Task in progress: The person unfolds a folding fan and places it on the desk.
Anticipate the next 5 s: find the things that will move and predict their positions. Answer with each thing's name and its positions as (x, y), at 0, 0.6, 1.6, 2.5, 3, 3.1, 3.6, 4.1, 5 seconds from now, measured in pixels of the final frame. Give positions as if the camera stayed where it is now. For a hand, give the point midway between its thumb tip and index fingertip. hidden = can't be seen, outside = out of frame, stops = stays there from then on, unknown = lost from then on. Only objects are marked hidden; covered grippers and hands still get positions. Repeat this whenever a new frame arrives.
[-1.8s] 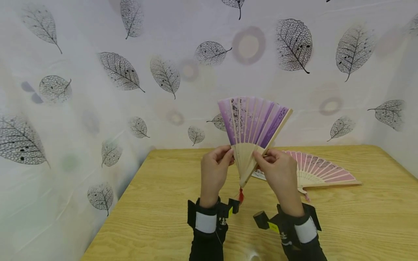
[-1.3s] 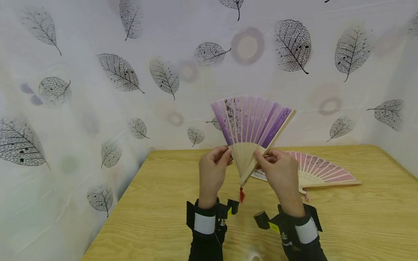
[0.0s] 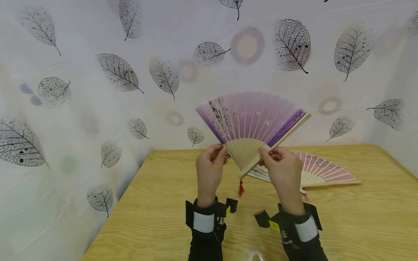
purple folding fan: (250, 129) (248, 130) (247, 127) (246, 124) (246, 122) (245, 122) (246, 121) (244, 121) (242, 120)
left hand: (226, 146) (227, 150) (224, 149) (221, 147) (219, 146) (219, 146) (218, 146) stops
right hand: (261, 152) (262, 152) (265, 150) (265, 149) (266, 147) (266, 147) (267, 146) (266, 149) (267, 150)

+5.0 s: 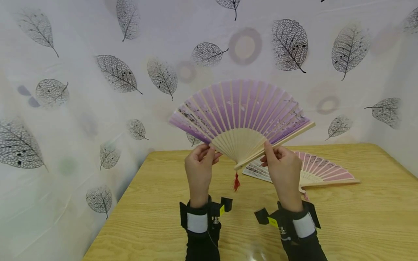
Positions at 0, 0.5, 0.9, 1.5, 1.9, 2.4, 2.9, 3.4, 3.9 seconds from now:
purple folding fan: (240, 120) (238, 118) (238, 117) (238, 115) (235, 113) (234, 111) (231, 109) stops
left hand: (214, 145) (211, 144) (211, 143) (209, 143) (206, 143) (205, 143) (202, 142) stops

